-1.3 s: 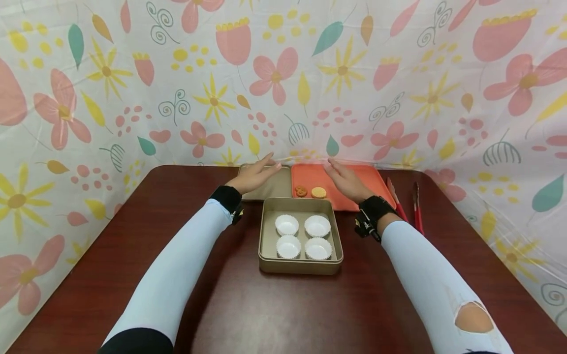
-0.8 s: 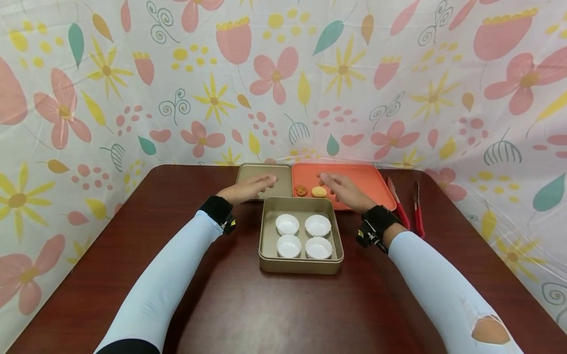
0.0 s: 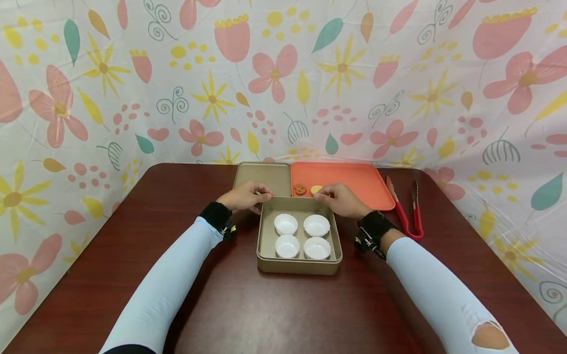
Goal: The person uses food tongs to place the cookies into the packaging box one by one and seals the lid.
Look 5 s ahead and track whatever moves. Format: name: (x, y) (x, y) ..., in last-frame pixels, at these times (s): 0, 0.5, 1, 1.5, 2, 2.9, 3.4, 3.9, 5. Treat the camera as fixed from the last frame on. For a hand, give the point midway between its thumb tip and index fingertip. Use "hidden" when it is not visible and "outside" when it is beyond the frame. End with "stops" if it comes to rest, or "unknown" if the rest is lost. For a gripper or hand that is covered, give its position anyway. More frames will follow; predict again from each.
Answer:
square gold tin box: (299, 235) (300, 236) (300, 241) (299, 255) stops
white paper cup liner: (316, 225) (317, 226) (317, 231) (317, 243) stops
left hand: (281, 197) (281, 198) (280, 203) (278, 215) (278, 216) (269, 225) stops
right hand: (324, 199) (324, 200) (324, 205) (324, 216) (324, 218) (323, 218) (336, 198) (373, 191) (409, 222)

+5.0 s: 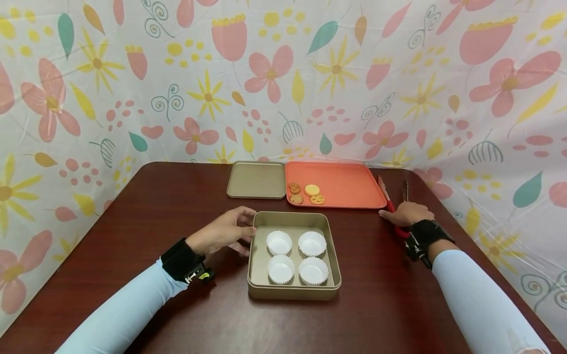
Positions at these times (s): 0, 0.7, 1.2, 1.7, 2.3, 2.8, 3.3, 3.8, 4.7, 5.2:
red-handled metal tongs: (398, 205) (400, 203) (411, 189) (390, 181) (359, 187) (338, 195) (333, 198) (332, 197) (334, 194) (335, 184)
round yellow cookie: (312, 190) (312, 190) (312, 190) (312, 190) (312, 190) (312, 190) (312, 190) (312, 188) (314, 184) (312, 172)
right hand: (400, 219) (408, 213) (417, 198) (396, 192) (371, 199) (354, 204) (348, 207) (346, 207) (349, 204) (352, 197)

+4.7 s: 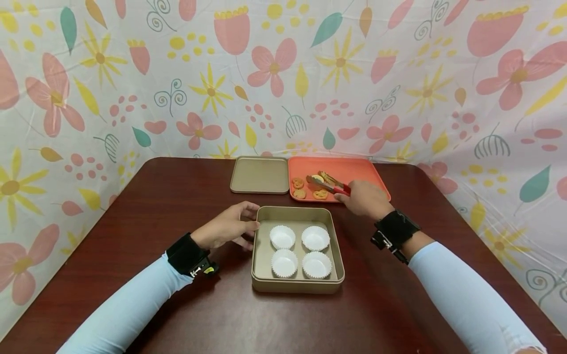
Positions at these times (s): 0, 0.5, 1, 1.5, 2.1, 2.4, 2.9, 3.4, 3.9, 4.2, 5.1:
red-handled metal tongs: (338, 189) (339, 179) (327, 191) (321, 216) (317, 235) (315, 237) (316, 233) (317, 233) (316, 229) (318, 217) (339, 190)
round yellow cookie: (317, 179) (315, 167) (296, 178) (283, 204) (282, 229) (283, 231) (284, 227) (284, 227) (284, 233) stops
right hand: (353, 199) (356, 193) (347, 206) (340, 226) (335, 243) (333, 245) (335, 239) (336, 241) (337, 238) (338, 231) (354, 199)

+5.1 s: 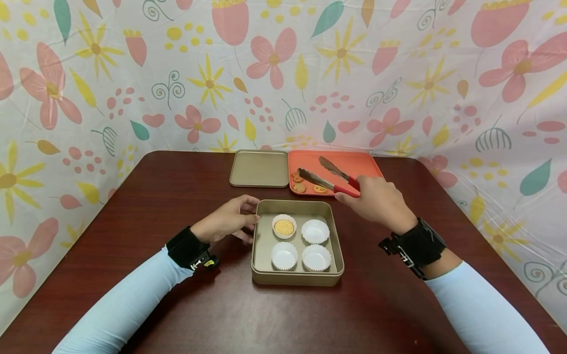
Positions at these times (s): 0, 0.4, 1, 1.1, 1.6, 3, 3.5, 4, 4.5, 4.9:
red-handled metal tongs: (339, 184) (345, 190) (344, 191) (343, 191) (343, 191) (345, 186) (344, 192) (345, 214) (347, 228) (347, 233)
pretzel-shaped cookie: (320, 189) (320, 189) (320, 189) (320, 189) (323, 185) (322, 177) (317, 180) (315, 200) (315, 215) (316, 223)
right hand: (354, 193) (360, 203) (359, 203) (360, 203) (359, 204) (362, 200) (361, 204) (365, 226) (365, 237) (366, 242)

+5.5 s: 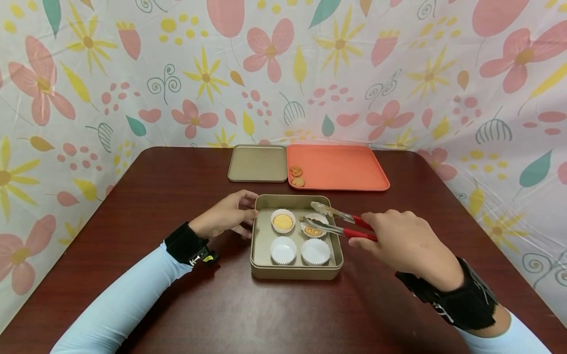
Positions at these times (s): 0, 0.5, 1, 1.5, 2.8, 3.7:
red-handled metal tongs: (346, 225) (342, 228) (332, 230) (328, 226) (322, 167) (318, 173)
right hand: (366, 237) (362, 244) (358, 244) (353, 238) (336, 179) (332, 186)

